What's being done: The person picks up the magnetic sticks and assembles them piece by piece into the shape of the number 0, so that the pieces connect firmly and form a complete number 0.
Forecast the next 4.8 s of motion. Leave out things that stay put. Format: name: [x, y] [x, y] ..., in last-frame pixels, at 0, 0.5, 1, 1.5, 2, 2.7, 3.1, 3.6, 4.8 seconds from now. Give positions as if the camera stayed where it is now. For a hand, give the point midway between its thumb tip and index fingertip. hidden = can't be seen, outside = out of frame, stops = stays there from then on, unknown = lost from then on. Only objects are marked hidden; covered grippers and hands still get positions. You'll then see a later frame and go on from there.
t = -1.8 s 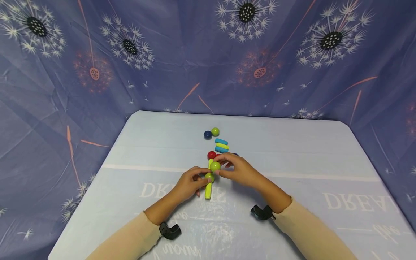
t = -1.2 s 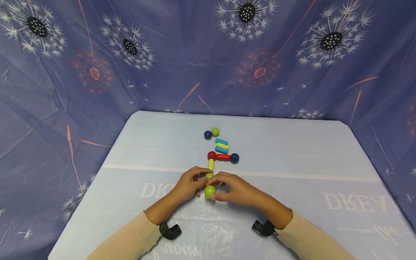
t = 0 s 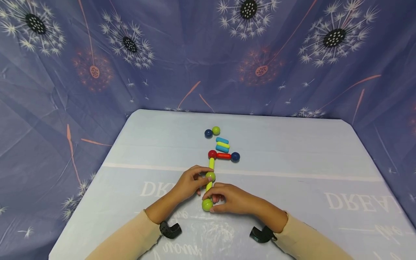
light blue magnetic stick: [222, 149] [222, 149] [222, 149] [222, 149] [222, 149] [221, 149] [221, 148] [221, 147] [225, 181]
right hand: [206, 208] [207, 206] [211, 190] [225, 161] [225, 150] [223, 150] [223, 149] [223, 149] [227, 185]

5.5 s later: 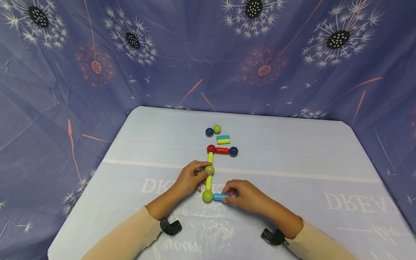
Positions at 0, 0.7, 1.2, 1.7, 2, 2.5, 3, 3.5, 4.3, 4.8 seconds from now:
left hand: [212, 170] [209, 176] [213, 197] stops
right hand: [223, 201] [222, 200] [223, 198] [223, 176] [224, 155] [227, 135] [222, 128] [217, 129] [218, 128] [221, 126]

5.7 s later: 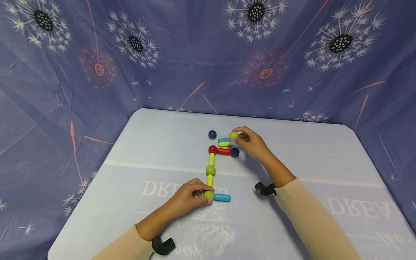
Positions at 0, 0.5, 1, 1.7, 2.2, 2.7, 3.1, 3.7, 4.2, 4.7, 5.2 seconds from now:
green magnetic ball: [233, 136] [236, 153] [240, 179] [238, 198] stops
left hand: [213, 198] [213, 198] [213, 198] [213, 198] [213, 198] [213, 193] [204, 169] [214, 146] [226, 142] [231, 143] [232, 142]
right hand: [233, 135] [236, 153] [240, 180] [236, 201] stops

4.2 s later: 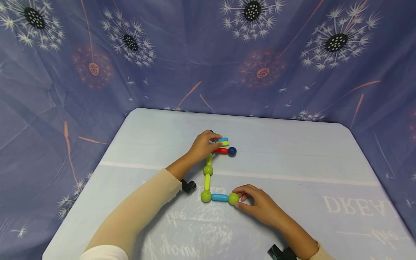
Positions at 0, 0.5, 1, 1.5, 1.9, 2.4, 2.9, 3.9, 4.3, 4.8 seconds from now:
yellow-green magnetic stick: [224, 144] [226, 144] [228, 145] [228, 143] [229, 143] [228, 136] [226, 148] [234, 174] [234, 184] [234, 184]
left hand: [223, 142] [228, 142] [229, 142] [230, 144] [230, 144] [230, 137] [230, 143] [237, 170] [238, 179] [238, 180]

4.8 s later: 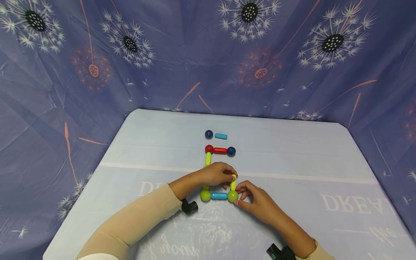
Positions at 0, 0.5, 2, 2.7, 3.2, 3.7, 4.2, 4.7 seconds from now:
dark blue magnetic ball: [209, 134] [209, 134] [209, 134] [206, 135] [205, 135] [213, 137] [223, 148] [228, 158]
left hand: [237, 180] [234, 164] [213, 131] [210, 135] [208, 136] [216, 137] [226, 147] [231, 159]

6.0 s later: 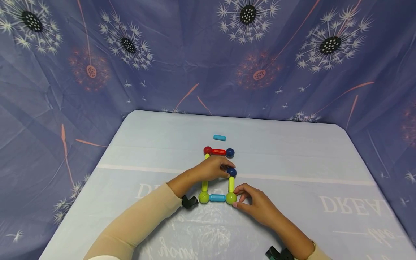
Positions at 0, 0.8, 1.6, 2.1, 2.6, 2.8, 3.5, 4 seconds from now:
left hand: [233, 173] [220, 162] [207, 172] stops
right hand: [233, 201] [233, 201] [234, 201] [238, 184] [237, 159] [235, 150] [226, 140] [224, 138]

